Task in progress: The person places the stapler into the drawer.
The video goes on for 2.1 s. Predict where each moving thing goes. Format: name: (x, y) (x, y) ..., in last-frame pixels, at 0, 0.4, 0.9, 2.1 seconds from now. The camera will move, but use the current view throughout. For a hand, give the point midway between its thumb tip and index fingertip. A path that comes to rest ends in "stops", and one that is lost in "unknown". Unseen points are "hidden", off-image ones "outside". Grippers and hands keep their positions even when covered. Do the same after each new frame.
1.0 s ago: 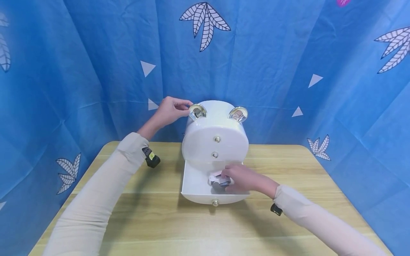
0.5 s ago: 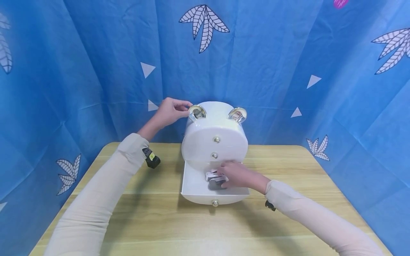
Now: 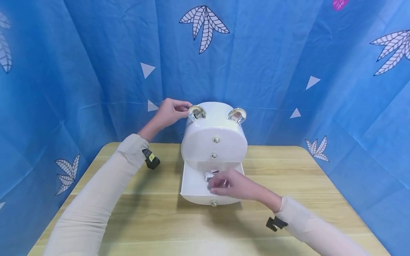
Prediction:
white drawer with gold knob: (214, 191) (214, 191) (213, 186) (213, 167)
right hand: (208, 193) (213, 214) (206, 202) (207, 174)

